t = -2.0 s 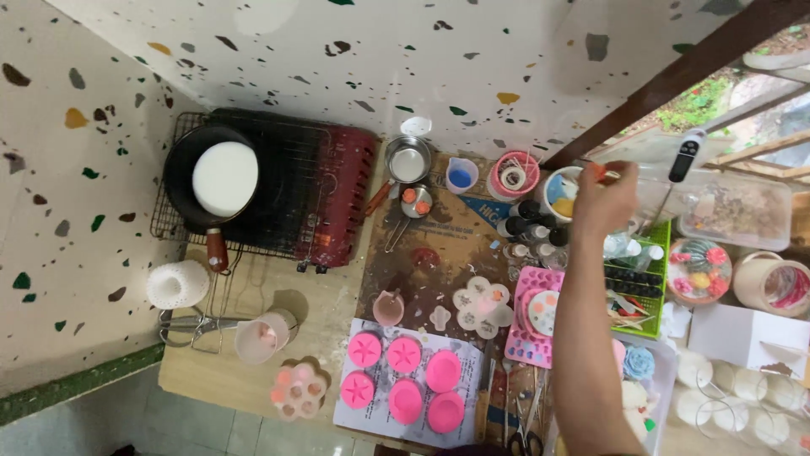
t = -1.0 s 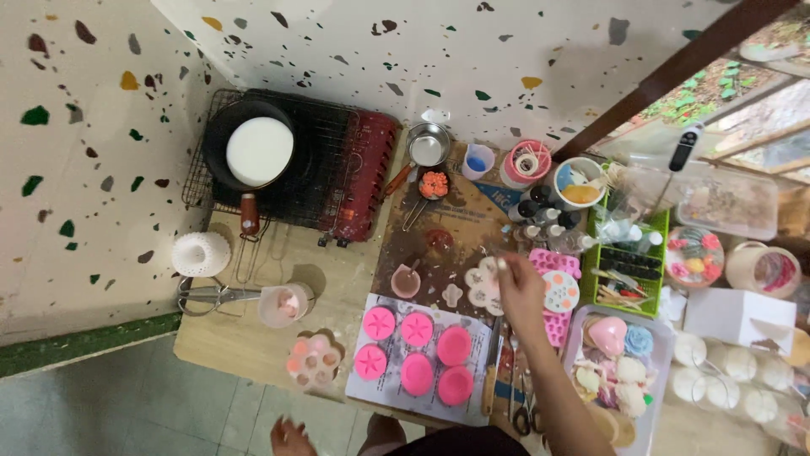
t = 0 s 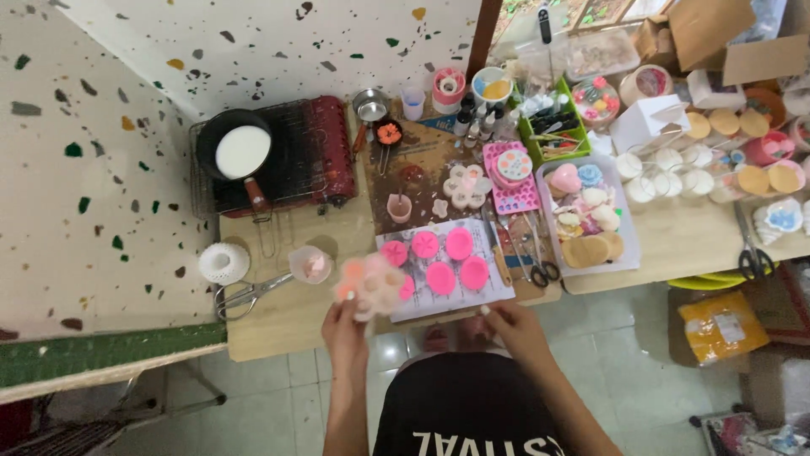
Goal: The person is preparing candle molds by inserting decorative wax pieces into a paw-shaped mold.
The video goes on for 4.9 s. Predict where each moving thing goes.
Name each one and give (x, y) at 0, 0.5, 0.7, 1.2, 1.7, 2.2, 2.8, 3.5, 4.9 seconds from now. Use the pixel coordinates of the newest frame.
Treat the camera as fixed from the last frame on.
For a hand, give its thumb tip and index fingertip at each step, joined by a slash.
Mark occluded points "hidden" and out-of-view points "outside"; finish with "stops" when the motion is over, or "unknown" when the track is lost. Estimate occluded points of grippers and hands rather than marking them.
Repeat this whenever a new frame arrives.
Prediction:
translucent paw-shaped silicone mold: (370, 286) (544, 283) (681, 304) outside outside outside outside outside outside
orange wax rose: (346, 291) (524, 252) (665, 273) outside outside outside hidden hidden hidden
left hand: (348, 298)/(349, 300) (477, 275)/(495, 257) (660, 334)/(633, 277) outside outside outside outside outside outside
right hand: (487, 313)/(481, 313) (570, 315)/(555, 295) (691, 339)/(667, 311) outside outside outside outside outside outside

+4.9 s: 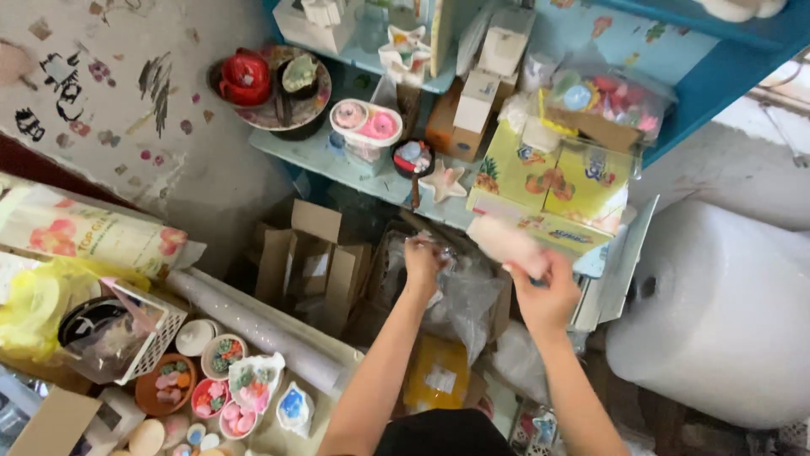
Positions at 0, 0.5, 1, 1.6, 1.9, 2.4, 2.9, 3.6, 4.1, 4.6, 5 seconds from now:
translucent paw-shaped silicone mold: (509, 244) (493, 276) (475, 288) (469, 293) (469, 291) (469, 289) (470, 288) (444, 258) (448, 263) (445, 281) (446, 278)
orange wax rose: hidden (506, 309) hidden hidden hidden hidden hidden (457, 284) hidden hidden hidden
left hand: (430, 238)/(431, 239) (468, 255)/(479, 249) (467, 253)/(480, 261) (459, 260)/(472, 275) (459, 256)/(469, 274) (462, 255)/(470, 272) (466, 251)/(471, 270) (413, 232)/(423, 238) (431, 246)/(435, 244) (437, 249)/(444, 249) (441, 247)/(447, 248)
right hand: (519, 258)/(545, 243) (567, 271)/(577, 259) (492, 280)/(491, 266) (488, 287)/(491, 269) (483, 283)/(493, 267) (481, 274)/(495, 268) (477, 271)/(498, 265) (495, 239)/(490, 238) (476, 246)/(482, 237) (462, 280)/(470, 269) (457, 273)/(476, 268)

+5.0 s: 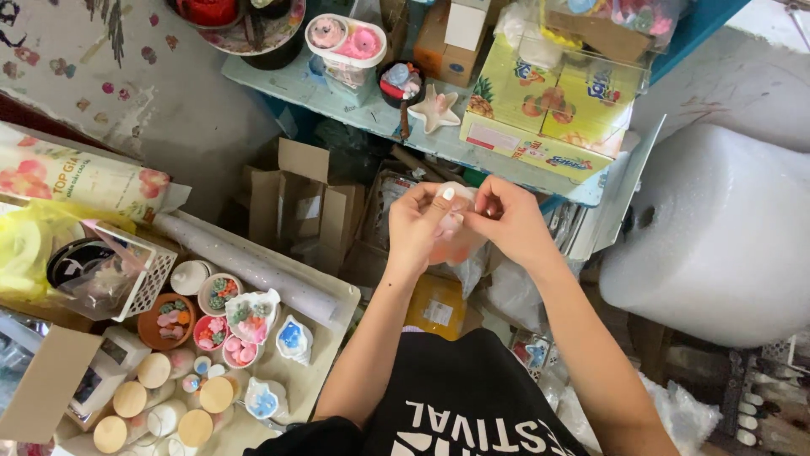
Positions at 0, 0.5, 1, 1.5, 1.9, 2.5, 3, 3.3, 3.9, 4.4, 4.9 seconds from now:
translucent paw-shaped silicone mold: (453, 224) (434, 192) (447, 212) (451, 230) (453, 234) (462, 229) (467, 232) (467, 236) (472, 244) (467, 228) (480, 222)
orange wax rose: hidden hidden hidden (462, 263) (456, 269) hidden hidden hidden hidden (476, 261) (493, 259)
left hand: (448, 191)/(454, 193) (422, 166)/(422, 169) (430, 175)/(446, 183) (439, 185)/(454, 198) (442, 190)/(451, 201) (445, 190)/(451, 203) (448, 189)/(464, 201) (453, 192)/(469, 207) (464, 206)/(471, 217) (434, 190)/(442, 196) (435, 186)/(447, 190)
right hand: (464, 218)/(484, 212) (481, 181)/(491, 176) (466, 197)/(463, 190) (471, 215)/(483, 207) (461, 219)/(486, 212) (467, 226)/(468, 184) (472, 225)/(468, 193) (483, 219)/(478, 197) (478, 223)/(484, 215) (562, 188)/(560, 184) (534, 175)/(528, 185)

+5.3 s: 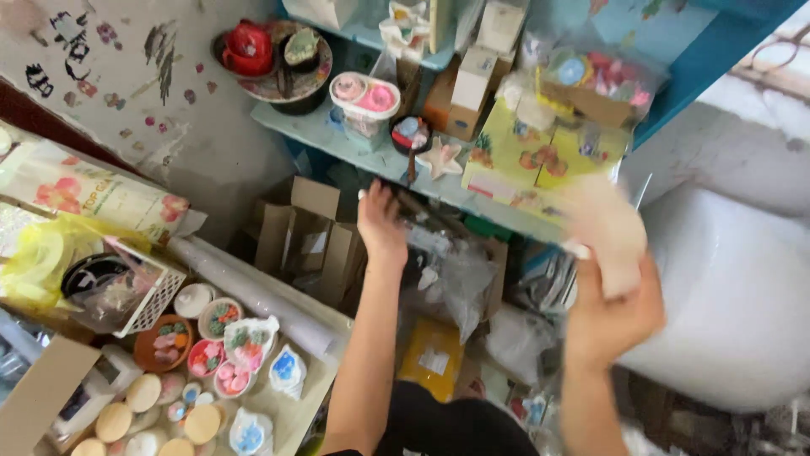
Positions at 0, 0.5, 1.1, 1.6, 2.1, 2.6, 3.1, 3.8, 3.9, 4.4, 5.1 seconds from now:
translucent paw-shaped silicone mold: (607, 232) (471, 232) (490, 234) (482, 228) (484, 225) (531, 234) (524, 232) (517, 235) (516, 234) (514, 222) (496, 226)
orange wax rose: (485, 287) (489, 280) (494, 272) (488, 270) (485, 270) (486, 270) (487, 270) (487, 271) (487, 272) (490, 260) (469, 261)
left hand: (362, 194)/(382, 178) (445, 202)/(465, 200) (486, 265)/(475, 235) (472, 254)/(462, 219) (466, 252)/(467, 219) (495, 273)/(487, 228) (473, 252)/(468, 224) (470, 248)/(464, 226) (470, 249)/(464, 228) (476, 251)/(466, 222) (449, 244)/(461, 252)
right hand: (560, 247)/(568, 236) (505, 246)/(514, 225) (524, 255)/(519, 234) (511, 264)/(501, 256) (515, 265)/(503, 251) (513, 272)/(528, 226) (519, 262)/(525, 227) (523, 257)/(518, 224) (526, 257)/(515, 224) (522, 253)/(508, 224) (507, 250)/(500, 225)

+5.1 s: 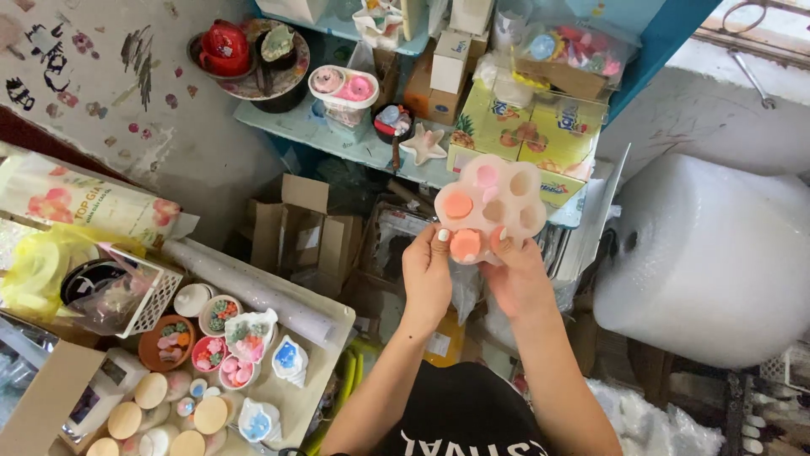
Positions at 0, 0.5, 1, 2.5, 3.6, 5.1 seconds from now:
translucent paw-shaped silicone mold: (491, 208) (477, 215) (485, 225) (485, 198) (431, 209) outside
orange wax rose: (466, 244) (463, 231) (474, 241) (474, 239) (534, 251) (323, 318)
left hand: (445, 228)/(457, 235) (441, 221)/(443, 207) (456, 223)/(460, 201) (453, 224)/(440, 202) (394, 233)/(388, 215) outside
right hand: (503, 232)/(496, 207) (475, 240)/(501, 194) (475, 258)/(479, 224) (468, 250)/(494, 227) (522, 277)/(533, 225) (322, 334)/(314, 313)

